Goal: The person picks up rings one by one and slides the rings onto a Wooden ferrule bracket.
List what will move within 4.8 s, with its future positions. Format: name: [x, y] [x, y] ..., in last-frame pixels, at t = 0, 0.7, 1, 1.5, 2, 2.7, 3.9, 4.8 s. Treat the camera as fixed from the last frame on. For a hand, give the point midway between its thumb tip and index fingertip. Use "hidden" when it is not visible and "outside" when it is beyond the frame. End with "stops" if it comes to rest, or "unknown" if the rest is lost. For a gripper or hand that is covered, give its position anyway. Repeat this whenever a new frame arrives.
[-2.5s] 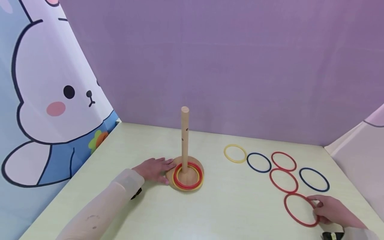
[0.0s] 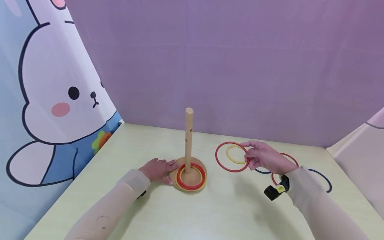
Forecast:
red plastic ring: [232, 157] [224, 132] [217, 124] [207, 113] [199, 118] [193, 131] [194, 141] [194, 154]
right hand: [242, 151] [234, 128] [228, 120] [218, 110] [211, 114] [203, 121] [203, 132] [202, 147]

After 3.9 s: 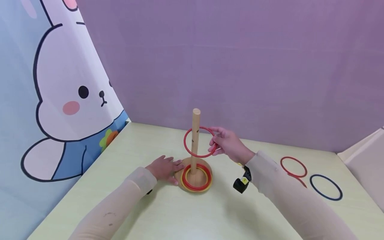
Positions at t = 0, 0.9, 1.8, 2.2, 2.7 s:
red plastic ring: [200, 142] [199, 156] [197, 172] [197, 174] [197, 176]
right hand: [209, 134] [207, 149] [206, 163] [204, 164] [204, 168]

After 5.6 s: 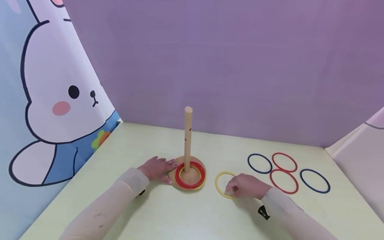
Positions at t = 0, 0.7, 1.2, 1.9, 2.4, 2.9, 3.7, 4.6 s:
yellow plastic ring: [228, 185] [229, 184] [229, 184] [228, 185] [227, 185] [229, 186] [228, 182] [227, 164]
right hand: [232, 195] [237, 178] [238, 181] [236, 184] [235, 183] [237, 184] [237, 179] [235, 159]

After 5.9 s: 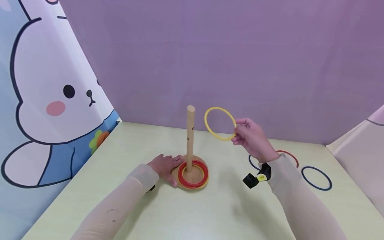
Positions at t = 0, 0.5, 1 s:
yellow plastic ring: [220, 123] [209, 118] [197, 115]
right hand: [232, 127] [223, 121] [212, 114]

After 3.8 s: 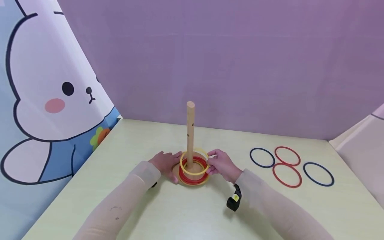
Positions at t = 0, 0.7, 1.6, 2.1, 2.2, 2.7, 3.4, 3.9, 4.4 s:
yellow plastic ring: [194, 161] [194, 167] stops
right hand: [205, 159] [205, 164] [204, 166] [222, 171] [229, 171] [263, 169] [291, 171] [294, 175] [289, 178]

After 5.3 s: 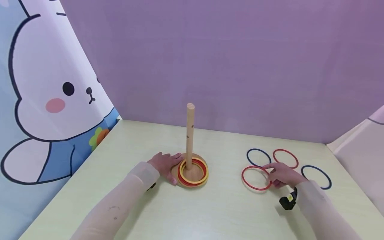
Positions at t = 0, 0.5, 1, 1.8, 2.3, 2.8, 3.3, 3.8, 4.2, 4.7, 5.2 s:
red plastic ring: [257, 178] [244, 169] [238, 157] [225, 123] [222, 103] [213, 102] [202, 107] [193, 113] [194, 115] [193, 124] [192, 134]
right hand: [264, 176] [252, 166] [246, 152] [234, 121] [233, 105] [226, 102] [217, 105] [208, 107] [208, 108] [205, 118] [203, 129]

